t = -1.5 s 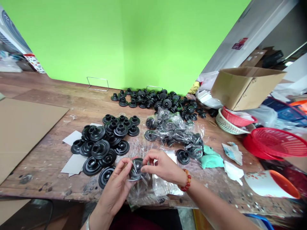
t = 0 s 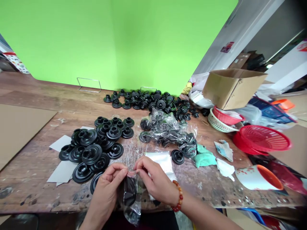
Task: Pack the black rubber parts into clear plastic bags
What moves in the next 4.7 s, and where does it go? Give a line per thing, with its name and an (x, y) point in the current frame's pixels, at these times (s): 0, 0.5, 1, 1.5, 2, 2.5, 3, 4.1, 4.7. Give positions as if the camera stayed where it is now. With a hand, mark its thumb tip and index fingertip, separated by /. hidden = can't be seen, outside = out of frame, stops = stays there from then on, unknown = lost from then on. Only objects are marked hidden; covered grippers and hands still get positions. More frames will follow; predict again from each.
black rubber disc: (129, 190) (127, 176) (129, 180) (131, 178) (162, 116) hidden hidden hidden hidden
clear plastic bag: (131, 198) (127, 184) (133, 178) (133, 171) (160, 116) hidden hidden hidden hidden
clear plastic bag: hidden hidden hidden hidden hidden hidden hidden (136, 202) (125, 220)
left hand: (128, 168)/(126, 170) (125, 181)/(124, 169) (138, 184)/(129, 152) (137, 181)/(127, 152) (135, 178)/(136, 164) (137, 178)/(138, 169) (140, 179)/(142, 173) (136, 174)/(148, 176) (131, 185)/(125, 192)
right hand: (140, 171)/(138, 175) (137, 183)/(134, 188) (143, 170)/(139, 171) (137, 168)/(136, 153) (169, 114)/(165, 114) (156, 173)/(159, 172) (159, 172)/(159, 179) (143, 219)/(141, 227) (128, 196)/(129, 188)

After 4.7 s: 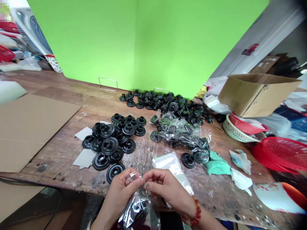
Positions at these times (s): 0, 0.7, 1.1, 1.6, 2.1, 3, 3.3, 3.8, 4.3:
large black rubber disc: (115, 172) (115, 172) (112, 173) (145, 154) (149, 163) (143, 189) (138, 184) (126, 187) (113, 189)
clear plastic bag: (139, 208) (124, 209) (120, 205) (139, 186) (150, 187) (147, 201) (141, 197) (120, 207) (103, 195)
left hand: (145, 178)/(139, 184) (105, 193)/(105, 204) (101, 208)/(99, 210) (137, 183)/(142, 189) (146, 177)/(147, 179) (142, 171)/(137, 179) (136, 167)/(132, 174) (103, 176)/(115, 173) (106, 210)/(109, 177)
right hand: (143, 187)/(142, 180) (126, 196)/(131, 203) (118, 177)/(107, 177) (149, 147)/(148, 149) (151, 165)/(157, 166) (151, 175)/(155, 178) (147, 172)/(147, 177) (89, 192)/(96, 196) (77, 170)/(83, 170)

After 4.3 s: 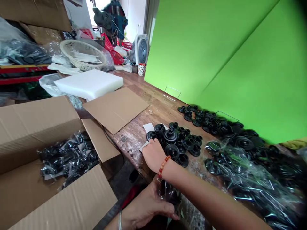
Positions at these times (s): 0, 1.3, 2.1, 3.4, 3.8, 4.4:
large black rubber disc: (169, 192) (190, 198) (113, 178) hidden hidden hidden
clear plastic bag: (169, 193) (189, 202) (114, 178) hidden hidden hidden
grey cardboard square: (144, 148) (187, 190) hidden hidden hidden hidden
bagged black rubber part: (212, 166) (214, 164) (112, 164) (42, 184) (39, 181) hidden
left hand: (175, 211)/(172, 179) (196, 192)/(185, 174) (123, 174)/(121, 154) unknown
right hand: (144, 154)/(146, 156) (221, 166)/(215, 163) (124, 176)/(113, 166) (50, 192)/(60, 193) (53, 198)/(52, 198) (181, 175)/(175, 174)

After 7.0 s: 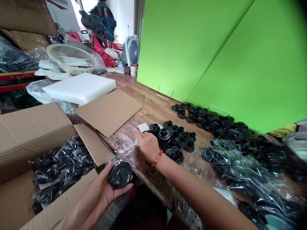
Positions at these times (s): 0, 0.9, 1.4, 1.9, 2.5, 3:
bagged black rubber part: (120, 174) (150, 184) (166, 189) (164, 193) (161, 191) (167, 201)
grey cardboard square: (138, 141) (154, 168) (168, 189) (165, 185) (163, 184) hidden
bagged black rubber part: (208, 154) (210, 152) (199, 156) (198, 161) (197, 168) (166, 190)
right hand: (138, 138)/(137, 139) (213, 148)/(210, 149) (205, 157)/(200, 150) (199, 162)/(198, 162) (204, 168)/(200, 168) (179, 200)/(173, 194)

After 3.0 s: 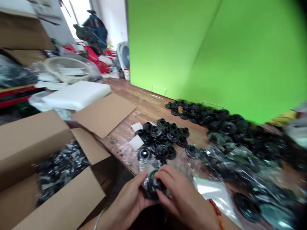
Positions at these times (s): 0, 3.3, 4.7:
left hand: (147, 170)/(154, 170) (166, 202)/(163, 181) unknown
right hand: (162, 189)/(156, 183) (190, 157)/(186, 156) (166, 162)/(165, 161)

